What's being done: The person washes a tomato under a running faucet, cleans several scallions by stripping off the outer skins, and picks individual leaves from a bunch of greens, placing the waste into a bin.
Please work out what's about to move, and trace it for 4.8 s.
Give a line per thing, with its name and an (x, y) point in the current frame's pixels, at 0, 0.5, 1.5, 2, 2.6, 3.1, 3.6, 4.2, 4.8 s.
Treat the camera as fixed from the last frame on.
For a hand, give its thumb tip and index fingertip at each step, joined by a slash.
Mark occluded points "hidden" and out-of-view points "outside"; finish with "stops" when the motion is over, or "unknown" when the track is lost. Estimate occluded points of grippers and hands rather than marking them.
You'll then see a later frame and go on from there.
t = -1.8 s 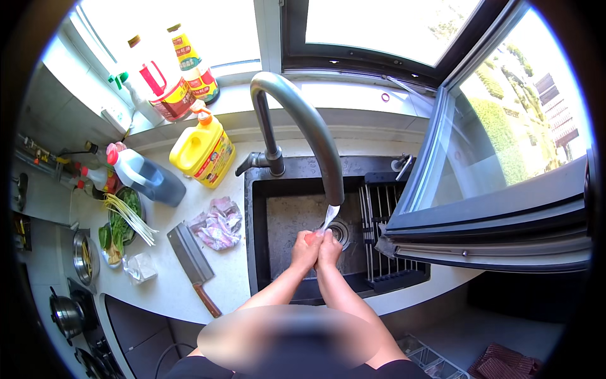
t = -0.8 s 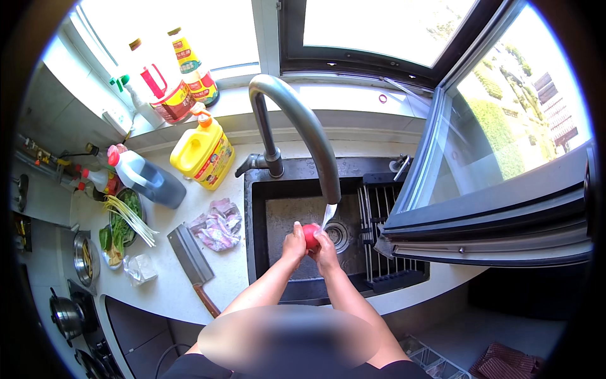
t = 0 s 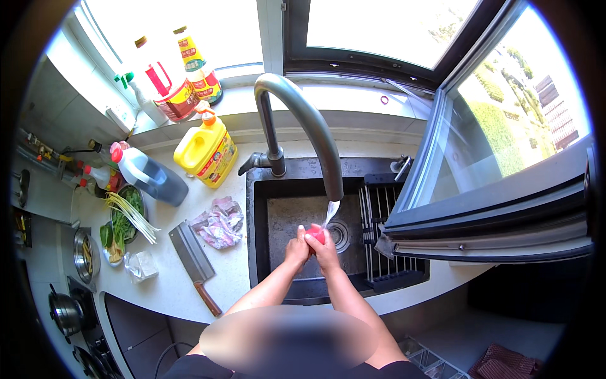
red tomato: (315, 236) (319, 240) (310, 234) (319, 237) (313, 240) (303, 250) (311, 250) (316, 242) (299, 239)
left hand: (299, 226)/(307, 246) (317, 227)/(312, 232) (306, 225)/(306, 229) (309, 224)/(306, 237) (269, 195)/(253, 179) (294, 222)/(311, 232) (306, 237)/(306, 240) (297, 225)/(311, 235) (286, 224)/(305, 235)
right hand: (310, 235)/(311, 226) (328, 225)/(316, 227) (323, 225)/(310, 225) (323, 226)/(320, 223) (320, 224)/(312, 228) (299, 248)/(305, 230) (325, 228)/(308, 235) (309, 241)/(317, 224) (292, 252)/(298, 230)

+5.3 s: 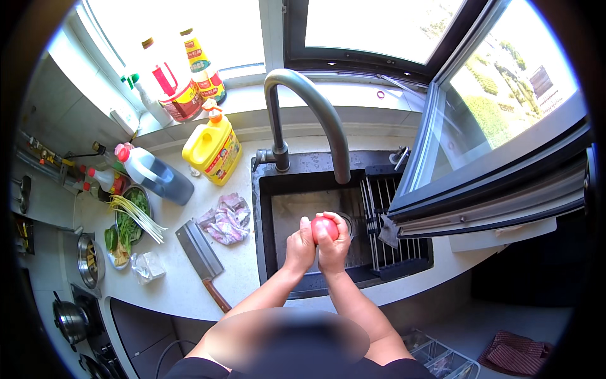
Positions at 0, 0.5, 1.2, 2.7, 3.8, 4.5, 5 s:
red tomato: (324, 230) (310, 231) (321, 230) (318, 208) (302, 212) (310, 208) (306, 201)
left hand: (307, 219)/(316, 234) (290, 214)/(311, 237) (324, 237)/(313, 224) (282, 176)/(284, 177) (288, 194)/(307, 200) (306, 193)/(312, 203) (289, 189)/(309, 201)
right hand: (316, 228)/(325, 215) (320, 227)/(313, 212) (338, 212)/(324, 216) (331, 194)/(321, 195) (297, 217)/(304, 197) (320, 194)/(306, 192) (310, 207)/(308, 185)

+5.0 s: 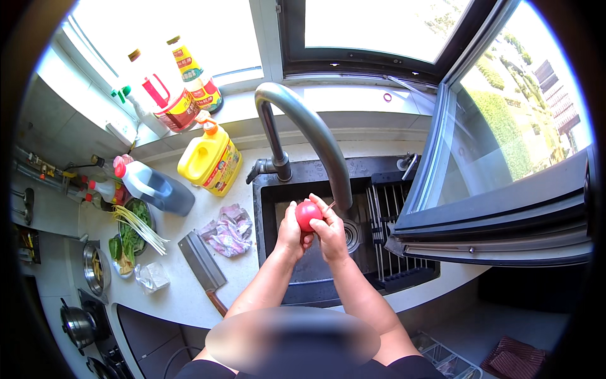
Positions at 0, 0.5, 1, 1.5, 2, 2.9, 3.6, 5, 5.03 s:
red tomato: (309, 215) (311, 217) (322, 218) (312, 220) (322, 222) (311, 221) (320, 220) stops
left hand: (292, 202)/(312, 214) (292, 206)/(314, 218) (327, 227)/(318, 203) (304, 205)/(307, 197) (318, 216)/(312, 201) (293, 210)/(309, 203) (321, 219)/(312, 218) (309, 209)/(315, 213) (307, 208)/(315, 213)
right hand: (313, 222)/(312, 198) (317, 224)/(313, 200) (336, 204)/(323, 200) (319, 223)/(318, 207) (335, 213)/(325, 203) (319, 211)/(312, 197) (334, 202)/(320, 202) (334, 200)/(314, 210) (334, 201)/(314, 210)

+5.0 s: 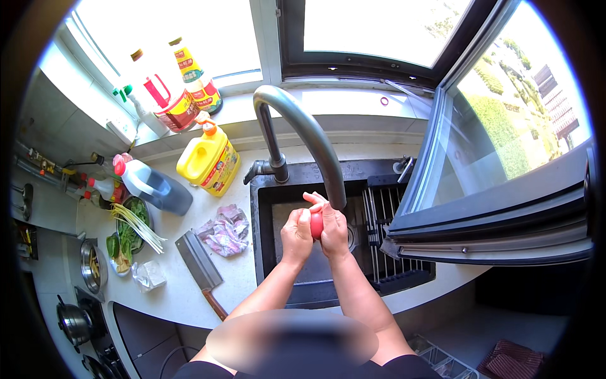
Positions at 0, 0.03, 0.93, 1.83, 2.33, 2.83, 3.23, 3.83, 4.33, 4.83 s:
red tomato: (316, 225) (315, 224) (313, 222) (314, 214) (313, 210) (308, 216) (307, 222) (267, 248) (129, 262) (96, 294)
left hand: (305, 210)/(311, 214) (303, 209)/(311, 214) (309, 215)/(309, 205) (296, 200)/(306, 212) (294, 202)/(284, 195) (255, 187)/(245, 183) (288, 209)/(276, 199) (270, 259)/(257, 241) (135, 273)/(118, 258) (95, 291)/(95, 295)
right hand: (330, 202)/(310, 211) (329, 203)/(309, 211) (321, 214)/(315, 200) (317, 208)/(318, 193) (313, 207)/(317, 197) (313, 210)/(315, 200) (312, 218)/(315, 206) (256, 244)/(270, 232) (125, 269)/(133, 248) (112, 297)/(115, 285)

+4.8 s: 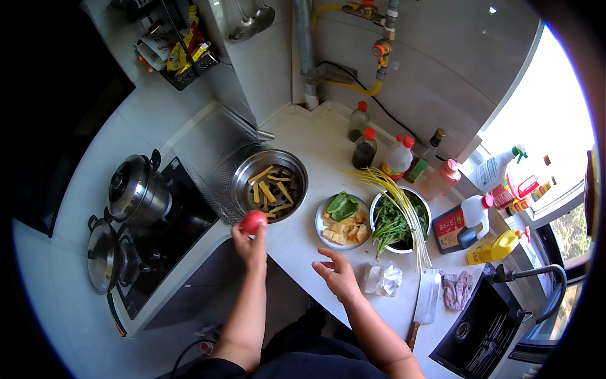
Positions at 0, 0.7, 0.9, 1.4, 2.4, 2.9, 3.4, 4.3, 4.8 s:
red tomato: (254, 223) (347, 205) stops
bunch of pale scallions: (404, 207) (404, 207) (404, 207) (403, 210) (459, 299) (468, 324) (471, 330) (464, 328) (461, 330)
left hand: (265, 223)/(248, 221) (351, 214)/(343, 195) (349, 215)/(339, 196) (394, 241)/(394, 227) (479, 324)/(489, 313) (482, 332)/(476, 336) (485, 337)/(476, 341) (473, 338)/(471, 337) (469, 339)/(467, 339)
right hand: (314, 264)/(321, 250) (331, 251)/(335, 245) (345, 249)/(349, 244) (411, 248)/(426, 240) (480, 335)/(484, 324) (492, 338)/(500, 324) (494, 335)/(491, 332) (494, 345)/(496, 338) (488, 349)/(489, 348)

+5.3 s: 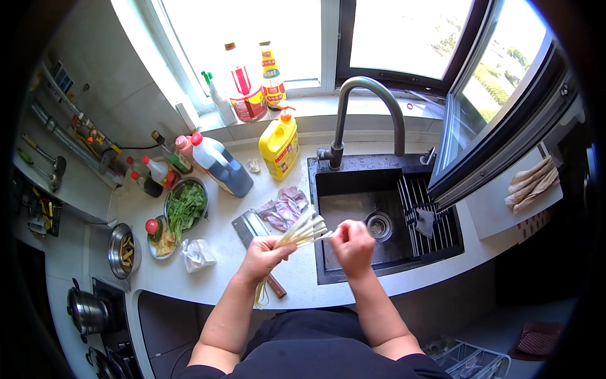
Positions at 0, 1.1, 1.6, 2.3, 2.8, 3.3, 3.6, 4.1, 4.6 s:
bunch of pale scallions: (280, 246) (271, 243) (266, 244) (276, 247) (280, 242) (287, 245) (272, 245) (262, 247) (266, 252)
left hand: (292, 247)/(290, 252) (287, 243)/(286, 248) (283, 239)/(280, 243) (283, 234)/(292, 244) (294, 237)/(292, 250) (301, 240)/(296, 254) (288, 236)/(285, 247) (281, 248)/(280, 246) (286, 258)/(285, 254)
right hand: (341, 228)/(345, 227) (326, 242)/(326, 241) (337, 229)/(336, 229) (299, 228)/(297, 233) (307, 228)/(302, 234) (307, 238)/(308, 244) (336, 220)/(331, 227) (322, 234)/(318, 236) (322, 239)/(320, 240)

